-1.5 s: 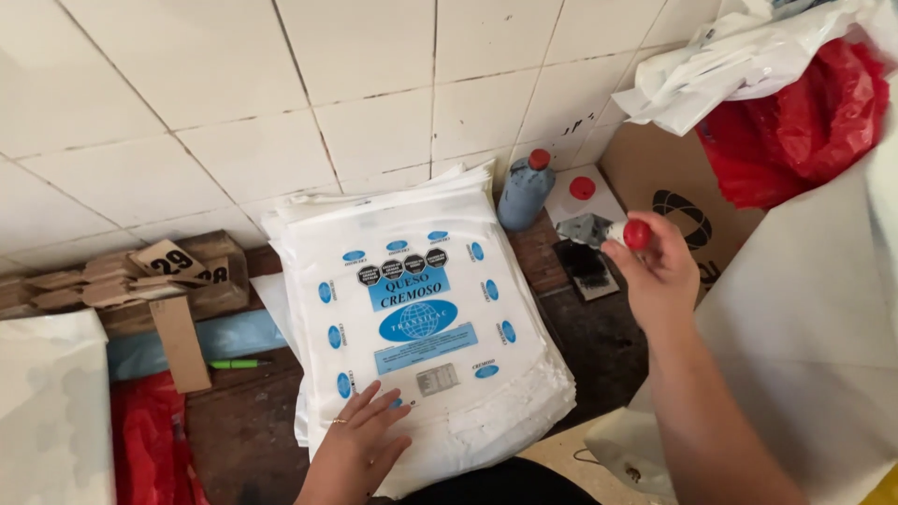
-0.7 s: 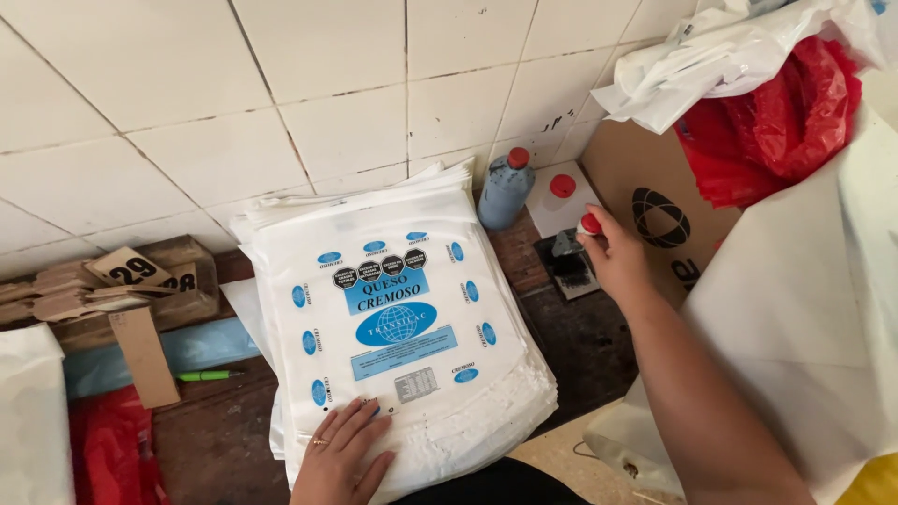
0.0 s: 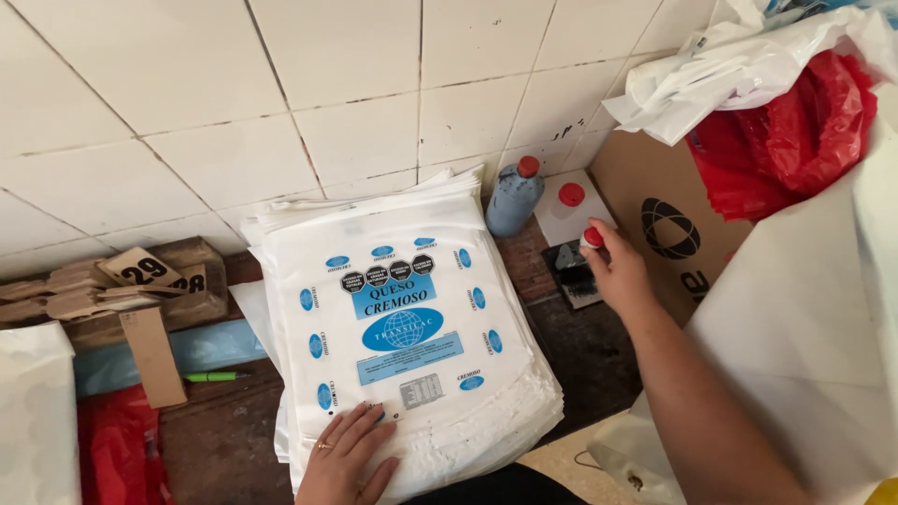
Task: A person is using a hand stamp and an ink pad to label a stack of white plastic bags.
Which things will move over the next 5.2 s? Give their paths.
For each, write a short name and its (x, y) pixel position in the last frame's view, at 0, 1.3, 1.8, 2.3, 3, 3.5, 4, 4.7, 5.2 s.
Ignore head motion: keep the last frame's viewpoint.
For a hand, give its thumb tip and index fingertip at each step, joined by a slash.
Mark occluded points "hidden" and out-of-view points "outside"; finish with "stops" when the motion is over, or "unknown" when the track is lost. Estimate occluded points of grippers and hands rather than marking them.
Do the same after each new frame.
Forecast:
hand stamp with red knob: (581, 248) (587, 252) (600, 257) (652, 290) (655, 310) (514, 342) (450, 357) (527, 336) (541, 342)
left hand: (395, 461)/(392, 426) (393, 462)/(391, 431) (394, 463)/(390, 430) (393, 464)/(390, 426) (393, 463)/(390, 429) (438, 451)/(440, 417) (436, 446)/(442, 416) (419, 422)/(421, 418) (423, 433)/(430, 405)
right hand: (586, 250)/(589, 222) (591, 254)/(598, 225) (609, 264)/(620, 234) (654, 291)/(680, 272) (655, 308)/(683, 300) (521, 353)/(527, 311) (453, 374)/(454, 335) (542, 349)/(552, 306) (557, 353)/(567, 312)

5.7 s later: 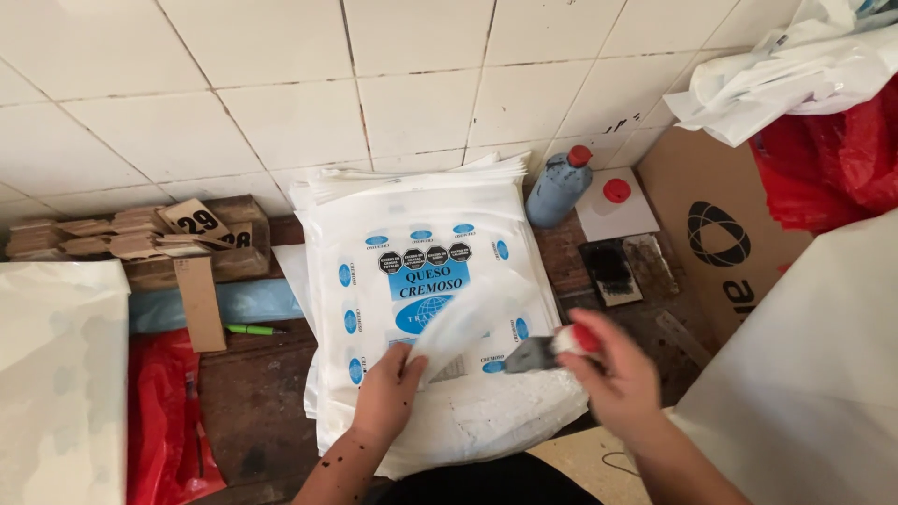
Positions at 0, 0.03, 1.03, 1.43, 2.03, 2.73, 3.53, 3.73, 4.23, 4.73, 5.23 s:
hand stamp with red knob: (550, 348) (539, 350) (560, 332) (564, 321) (565, 322) (520, 296) (578, 336) (575, 331) (532, 333) (509, 310) (653, 244)
left hand: (420, 359)/(416, 365) (416, 359)/(411, 359) (435, 370)/(436, 378) (454, 414)/(448, 385) (438, 376)/(424, 380) (449, 410)/(444, 376) (439, 388)/(443, 386) (439, 387)/(428, 384) (435, 369)/(408, 374) (410, 369)/(434, 365) (446, 394)/(442, 381)
right hand: (567, 354)/(572, 318) (552, 357)/(556, 321) (578, 339)/(586, 299) (591, 318)/(592, 289) (587, 326)/(591, 292) (525, 299)/(532, 266) (596, 340)/(601, 303) (598, 336)/(603, 300) (540, 345)/(543, 310) (519, 307)/(523, 276) (663, 251)/(677, 220)

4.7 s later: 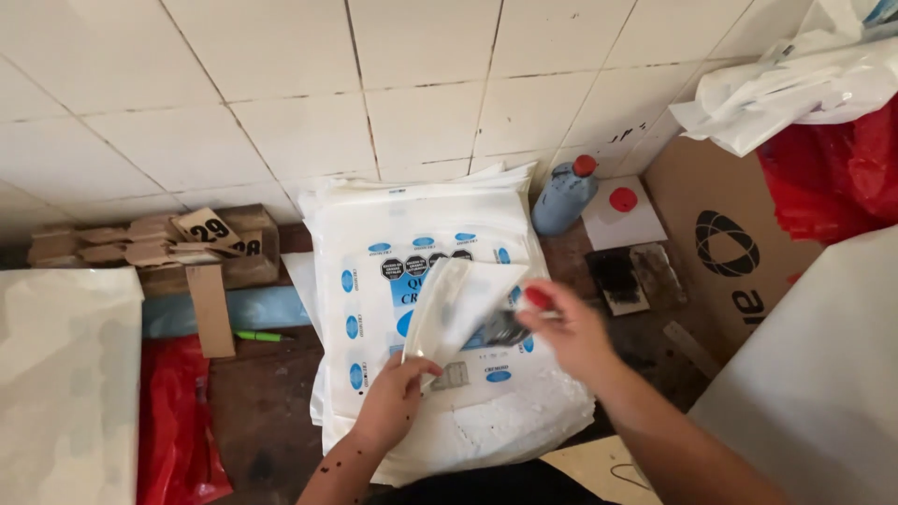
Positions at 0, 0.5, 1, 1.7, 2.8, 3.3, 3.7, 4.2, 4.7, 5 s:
hand stamp with red knob: (512, 317) (658, 251) (628, 252) (614, 285) (581, 321) (592, 336) (619, 353) (591, 349) stops
white printed plastic bag: (434, 306) (442, 310) (443, 308) (436, 312) (431, 309) (428, 282) (425, 259) stops
left hand: (413, 375)/(437, 371) (448, 400)/(445, 387) (440, 381)/(441, 384) (429, 383)/(428, 377) (441, 402)/(437, 393) (376, 309)/(403, 276) (429, 428)/(436, 394) (425, 389)/(424, 392) (425, 382)/(439, 356) (436, 380)/(437, 359)
right hand: (522, 314)/(526, 283) (667, 258)/(682, 228) (636, 254)/(643, 227) (635, 288)/(646, 256) (599, 327)/(613, 288) (615, 343)/(626, 303) (639, 362)/(650, 323) (612, 358)/(621, 317) (603, 361)/(613, 318) (607, 364)/(616, 320)

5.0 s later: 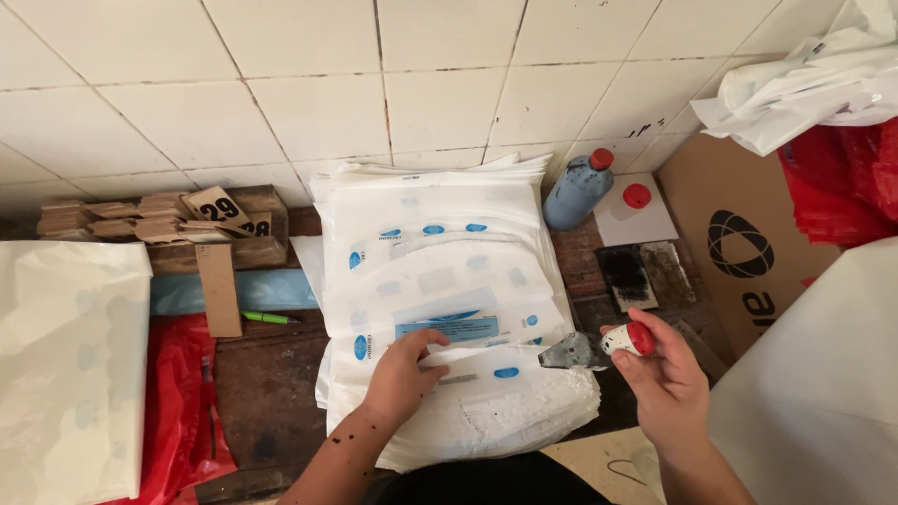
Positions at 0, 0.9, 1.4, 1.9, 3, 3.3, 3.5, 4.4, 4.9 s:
hand stamp with red knob: (599, 346) (506, 318) (573, 311) (579, 330) (571, 309) (567, 332) (507, 342) (660, 256) (644, 248)
left hand: (444, 368)/(446, 347) (442, 405)/(449, 365) (429, 372)/(434, 366) (445, 367)/(427, 365) (437, 379)/(434, 385) (430, 349)/(425, 364) (414, 302)/(410, 300) (409, 410)/(405, 394) (400, 384)/(403, 383)
right hand: (619, 358)/(630, 314) (508, 325)/(513, 293) (595, 316)/(604, 281) (598, 340)/(610, 299) (590, 314)/(598, 280) (578, 341)/(586, 302) (509, 355)/(514, 325) (670, 259)/(682, 231) (649, 253)/(657, 228)

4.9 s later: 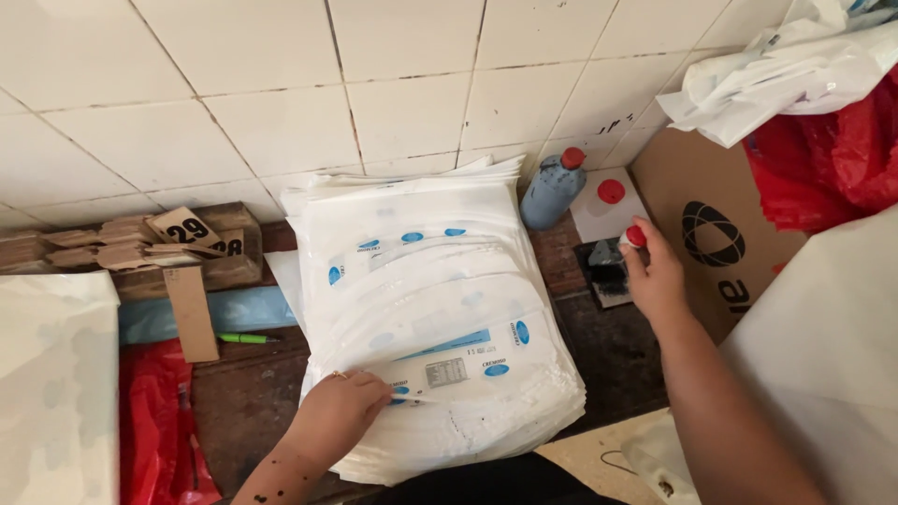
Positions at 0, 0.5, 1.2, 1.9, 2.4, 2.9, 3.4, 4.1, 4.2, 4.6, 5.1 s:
hand stamp with red knob: (619, 245) (612, 276) (493, 333) (536, 349) (508, 364) (474, 362) (545, 312) (503, 319) (524, 310) (555, 350) (491, 331)
left hand: (384, 399)/(387, 397) (400, 393)/(370, 387) (380, 418)/(392, 387) (383, 375)/(364, 378) (391, 364)/(373, 369) (376, 351)/(376, 328) (373, 388)/(366, 394) (361, 413)/(373, 399) (359, 402)/(368, 398) (359, 345)/(339, 362) (372, 434)/(383, 405)
right hand: (624, 250)/(630, 224) (637, 281)/(653, 250) (500, 336)/(506, 301) (556, 357)/(563, 316) (518, 374)/(523, 334) (477, 370)/(482, 339) (563, 318)/(571, 280) (511, 323)/(518, 289) (538, 318)/(548, 279) (572, 361)/(578, 319) (494, 327)/(497, 299)

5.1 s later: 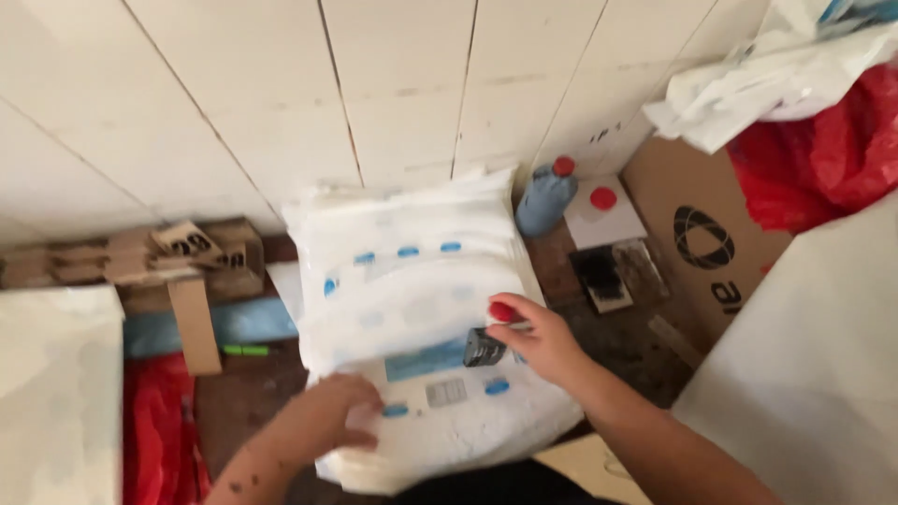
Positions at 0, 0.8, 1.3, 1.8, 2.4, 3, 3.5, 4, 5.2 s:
hand stamp with red knob: (490, 332) (610, 248) (618, 233) (490, 349) (590, 338) (567, 363) (558, 366) (487, 360) (487, 360)
left hand: (374, 436)/(385, 407) (385, 400)/(362, 396) (348, 313)/(348, 303) (377, 436)/(387, 411) (384, 404)/(375, 401) (391, 386)/(378, 396) (406, 382)/(364, 395) (406, 410)/(412, 379) (399, 407)/(405, 377)
right hand: (492, 327)/(495, 300) (620, 249)/(624, 224) (631, 236)/(649, 208) (493, 358)/(492, 329) (616, 344)/(623, 306) (586, 377)/(595, 334) (577, 381)/(587, 337) (489, 374)/(492, 342) (489, 368)/(490, 338)

